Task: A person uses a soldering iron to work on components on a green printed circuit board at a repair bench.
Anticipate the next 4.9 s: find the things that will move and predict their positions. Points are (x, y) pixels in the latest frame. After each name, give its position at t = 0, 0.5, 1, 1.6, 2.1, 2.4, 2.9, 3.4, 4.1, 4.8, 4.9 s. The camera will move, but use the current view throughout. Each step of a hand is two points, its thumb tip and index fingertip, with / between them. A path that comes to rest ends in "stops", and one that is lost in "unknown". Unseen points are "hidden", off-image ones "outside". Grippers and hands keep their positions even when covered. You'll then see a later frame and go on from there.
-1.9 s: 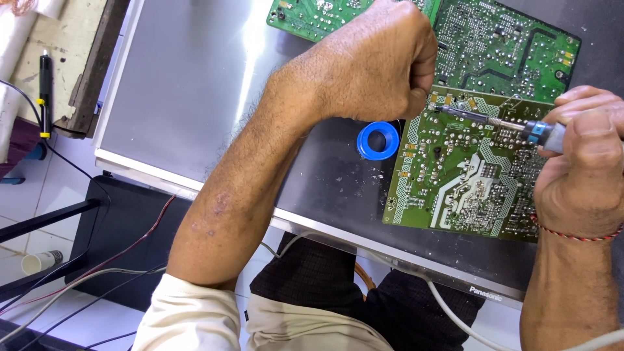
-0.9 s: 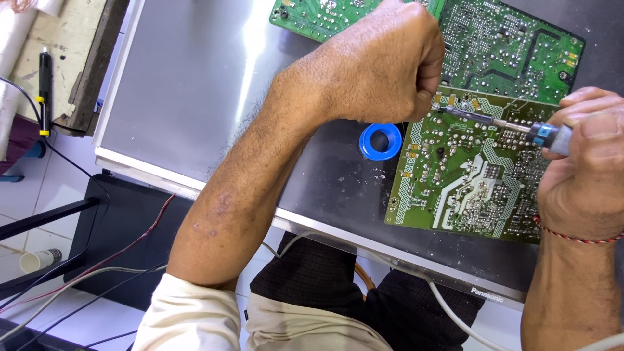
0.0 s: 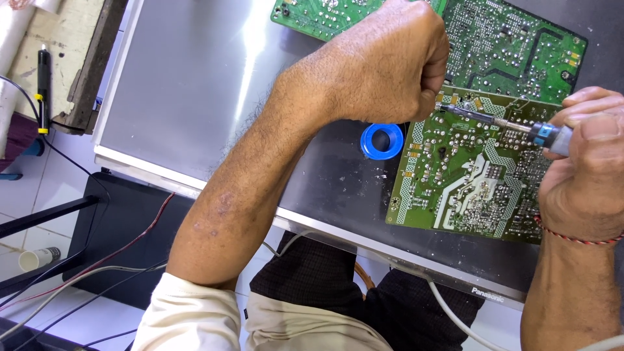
soldering iron with blue-grey handle: (527, 129) (528, 129) (527, 130) (527, 129) (531, 129) (530, 129) (530, 129) (531, 128) (529, 129) (538, 131) (546, 130)
left hand: (405, 95)/(414, 108) (405, 97)/(416, 106) (405, 94)/(416, 107) (401, 95)/(412, 106) (406, 94)/(417, 105) (402, 93)/(413, 104) (406, 94)/(415, 102) (409, 95)/(415, 102) (409, 93)/(416, 100) (414, 92)/(419, 97) (417, 90)/(424, 93)
right hand: (584, 121)/(557, 153) (585, 125)/(559, 153) (588, 122)/(556, 148) (585, 122)/(555, 147) (592, 120)/(559, 155) (588, 121)/(559, 151) (588, 121)/(557, 151) (590, 119)/(558, 147) (565, 134)/(557, 147) (597, 124)/(568, 148) (608, 124)/(575, 143)

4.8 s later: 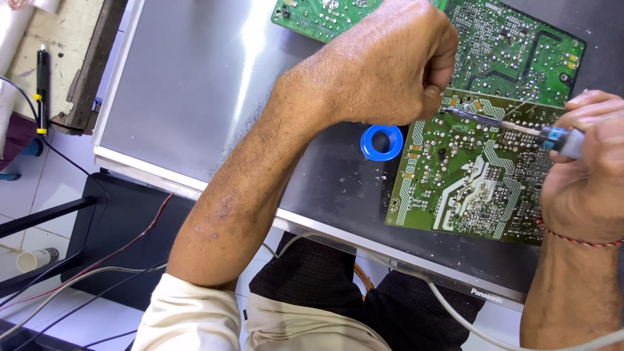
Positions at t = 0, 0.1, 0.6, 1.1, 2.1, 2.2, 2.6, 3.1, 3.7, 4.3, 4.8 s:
left hand: (413, 94)/(419, 99) (417, 91)/(424, 95) (423, 93)/(431, 104) (416, 92)/(409, 95) (419, 95)/(431, 109) (419, 91)/(428, 107) (420, 94)/(429, 108) (414, 98)/(420, 109) (417, 95)/(425, 108) stops
right hand: (595, 127)/(567, 150) (606, 127)/(573, 145) (605, 126)/(580, 146) (604, 124)/(583, 133) (609, 128)/(575, 156) (607, 127)/(578, 154) (606, 124)/(579, 140) (606, 127)/(581, 136) (604, 123)/(578, 147) (600, 124)/(574, 146) (603, 128)/(575, 158)

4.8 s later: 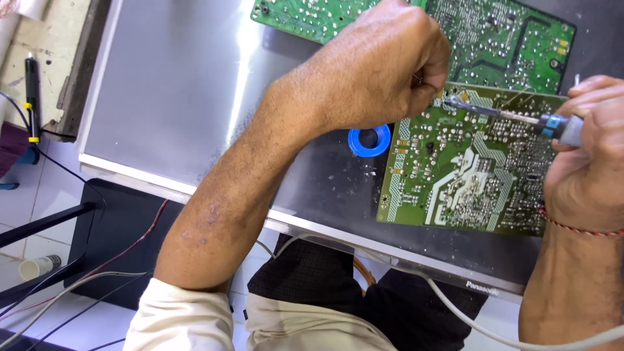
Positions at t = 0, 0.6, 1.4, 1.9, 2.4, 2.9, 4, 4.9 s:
left hand: (404, 86)/(410, 101) (400, 88)/(401, 101) (405, 90)/(408, 102) (399, 90)/(401, 100) (397, 82)/(404, 89) (397, 93)/(401, 96) (396, 90)/(392, 95) (398, 90)/(394, 96)
right hand: (593, 115)/(567, 146) (591, 114)/(563, 143) (589, 113)/(562, 138) (589, 111)/(562, 140) (595, 112)/(570, 130) (596, 111)/(568, 139) (603, 113)/(571, 140) (588, 113)/(570, 126)

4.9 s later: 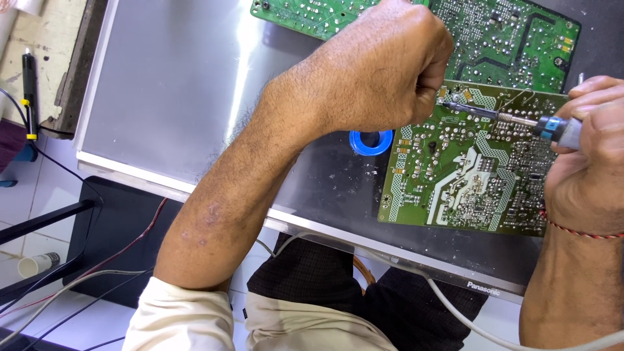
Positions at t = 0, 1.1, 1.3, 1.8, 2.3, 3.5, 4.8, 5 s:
right hand: (593, 112)/(574, 125) (591, 114)/(576, 120) (591, 115)/(576, 119) (608, 107)/(576, 148) (603, 110)/(571, 154) (604, 106)/(570, 141) (607, 109)/(574, 153) (607, 106)/(575, 148)

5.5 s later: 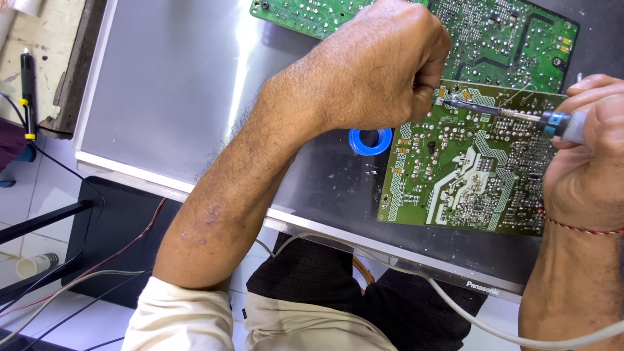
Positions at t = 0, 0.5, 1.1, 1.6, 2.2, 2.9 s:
soldering iron with blue-grey handle: (537, 119) (539, 119) (538, 119) (538, 120) (535, 121) (556, 118)
left hand: (396, 90)/(392, 95) (395, 88)/(397, 95) (396, 89)/(396, 96) (394, 89)/(393, 93) (394, 90)/(395, 95) (435, 49)/(441, 63)
right hand: (597, 108)/(565, 146) (606, 104)/(570, 153) (595, 111)/(568, 153) (606, 108)/(571, 158) (591, 112)/(569, 134) outside/(580, 143)

